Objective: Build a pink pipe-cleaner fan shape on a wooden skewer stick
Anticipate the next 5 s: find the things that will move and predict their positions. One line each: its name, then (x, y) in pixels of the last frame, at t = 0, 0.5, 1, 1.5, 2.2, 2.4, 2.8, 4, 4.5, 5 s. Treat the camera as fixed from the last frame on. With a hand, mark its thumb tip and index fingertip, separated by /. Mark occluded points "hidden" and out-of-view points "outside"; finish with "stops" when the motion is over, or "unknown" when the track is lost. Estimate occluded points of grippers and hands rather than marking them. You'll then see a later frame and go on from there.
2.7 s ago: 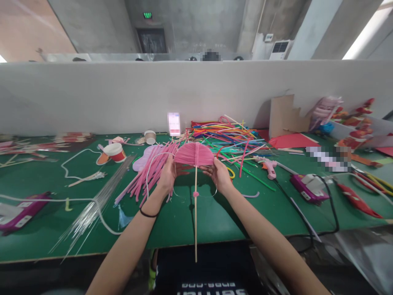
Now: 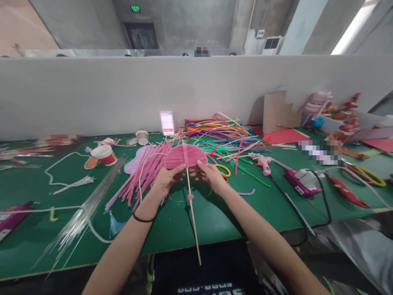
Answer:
pink pipe-cleaner fan on wooden skewer: (187, 161) (186, 162) (185, 161) (188, 162) (186, 164) (187, 163) (183, 163) (180, 175) stops
left hand: (186, 166)/(184, 168) (185, 166)/(184, 167) (184, 165)/(183, 166) (186, 167)/(186, 168) (180, 161)/(179, 160) (180, 162)/(181, 161) (166, 156)/(174, 158) (161, 156)/(163, 162) (174, 162)/(176, 169) (163, 168)/(158, 167)
right hand: (197, 162)/(193, 168) (199, 160)/(195, 164) (202, 159)/(197, 162) (191, 171)/(190, 169) (188, 171)/(188, 174) (188, 171)/(190, 176) (202, 158)/(197, 162) (190, 167)/(188, 165) (205, 155)/(200, 157) (203, 164)/(205, 155)

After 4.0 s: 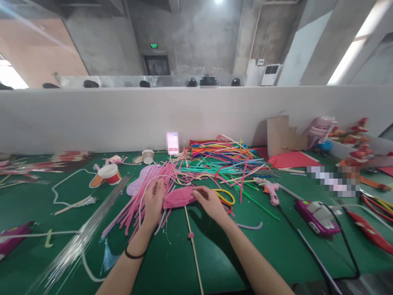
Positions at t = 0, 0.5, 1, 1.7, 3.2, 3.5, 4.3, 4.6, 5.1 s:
pink pipe-cleaner fan on wooden skewer: (182, 200) (186, 199) (185, 199) (185, 199) (185, 197) (187, 198) (194, 192) (195, 197) (194, 196)
pink pipe cleaner: hidden hidden hidden (152, 191) (189, 204) (192, 206) (187, 204) (190, 207) (191, 206)
left hand: (165, 180)/(167, 185) (178, 186)/(179, 193) (166, 190)/(161, 187) (150, 195)/(149, 198) (186, 202)/(186, 203) (187, 209)/(186, 210) (184, 207)/(185, 206) (185, 209)/(187, 209) (183, 210)/(188, 206)
right hand: (194, 191)/(191, 189) (209, 180)/(204, 181) (207, 188)/(209, 178) (208, 189)/(208, 177) (197, 200)/(196, 194) (202, 197)/(202, 193) (211, 188)/(210, 181) (212, 192)/(211, 190) (201, 207)/(201, 207)

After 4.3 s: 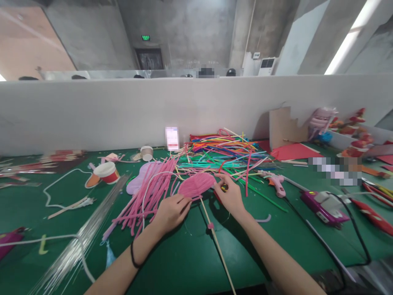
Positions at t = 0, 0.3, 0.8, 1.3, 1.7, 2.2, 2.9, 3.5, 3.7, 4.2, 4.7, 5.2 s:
pink pipe cleaner: (192, 202) (195, 204) (196, 203) (194, 202) (195, 202) (189, 203) (197, 205) (197, 207) (197, 206) (200, 205) (200, 204) (198, 198)
right hand: (216, 184)/(215, 176) (217, 187)/(215, 185) (207, 204)/(207, 203) (201, 212)/(196, 206) (203, 207)/(202, 203) (204, 206)/(203, 203) (203, 205)/(203, 205) (208, 194)/(209, 197) (207, 194)/(210, 197) (217, 183)/(214, 189) (208, 200)/(211, 199) (212, 197)/(210, 197)

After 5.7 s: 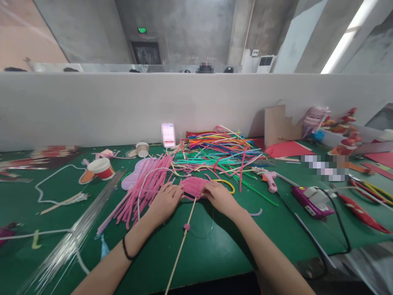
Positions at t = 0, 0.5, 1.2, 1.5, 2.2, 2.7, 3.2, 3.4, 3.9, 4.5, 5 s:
pink pipe cleaner: (190, 197) (187, 195) (176, 192) (180, 191) (167, 227) (163, 228) (170, 242) (168, 236) stops
left hand: (183, 196)/(184, 194) (180, 192)/(184, 188) (175, 186)/(177, 180) (179, 189)/(181, 184) (179, 190)/(186, 187) (175, 216)/(175, 212) (181, 222)/(188, 197) (175, 210)/(185, 204) (165, 232)/(155, 232) (156, 243)/(153, 247) (154, 258)/(151, 258)
right hand: (203, 194)/(202, 194) (200, 197)/(198, 196) (204, 201)/(199, 200) (200, 196)/(197, 195) (199, 193)/(197, 193) (204, 190)/(201, 191) (205, 189)/(203, 189) (206, 189)/(203, 189) (208, 189)/(205, 189) (206, 187)/(205, 187) (204, 188)/(205, 195)

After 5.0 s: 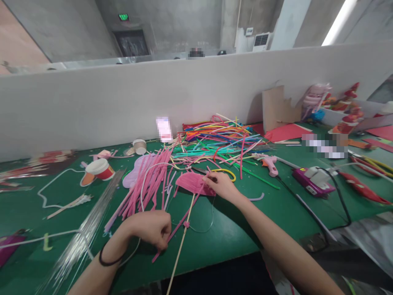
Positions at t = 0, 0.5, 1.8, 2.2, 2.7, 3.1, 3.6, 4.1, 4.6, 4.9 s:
pink pipe-cleaner fan on wooden skewer: (195, 186) (193, 186) (194, 185) (193, 185) (193, 185) (190, 185) stops
pink pipe cleaner: (176, 229) (177, 190) (185, 187) (183, 186) (186, 189) (184, 186) (187, 185) (187, 180) (197, 176) (198, 179)
left hand: (161, 248)/(159, 249) (167, 182)/(165, 187) (173, 178)/(173, 179) (173, 179)/(174, 177) (185, 191)/(187, 187) (183, 187)/(187, 187) (184, 188)/(185, 190) (186, 186)/(187, 188) (187, 187)/(186, 185) (189, 189)/(187, 181)
right hand: (205, 179)/(206, 185) (204, 181)/(205, 188) (215, 201)/(212, 200) (211, 203)/(207, 196) (206, 202)/(203, 201) (195, 190)/(195, 193) (195, 185)/(193, 186) (190, 188)/(190, 183) (190, 187)/(188, 186) (188, 187)/(186, 188)

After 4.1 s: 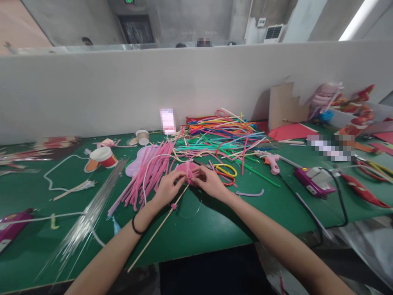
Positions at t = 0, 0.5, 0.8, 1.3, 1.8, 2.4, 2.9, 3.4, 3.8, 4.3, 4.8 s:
pink pipe-cleaner fan on wooden skewer: (190, 175) (189, 175) (190, 175) (189, 176) (184, 169) (189, 166) (188, 168) (190, 169) (194, 164) (187, 166) (189, 165)
pink pipe cleaner: (189, 172) (198, 169) (199, 172) (197, 173) (195, 173) (202, 165) (203, 167) (203, 169) (205, 169) (205, 170) (212, 161)
left hand: (187, 178)/(188, 180) (189, 179)/(187, 177) (190, 180)/(189, 174) (181, 174)/(179, 175) (172, 170)/(171, 172) (175, 175)/(172, 178) (176, 174)/(174, 177) (178, 173)/(177, 175) (178, 168)/(172, 158) (183, 171)/(179, 161) (186, 174)/(180, 161)
right hand: (191, 180)/(192, 175) (191, 179)/(189, 178) (189, 179)/(187, 180) (193, 175)/(192, 178) (197, 173)/(198, 175) (206, 163)/(205, 166) (204, 164)/(203, 165) (200, 171)/(200, 165) (201, 168)/(200, 169) (200, 177)/(196, 173) (194, 175)/(192, 177)

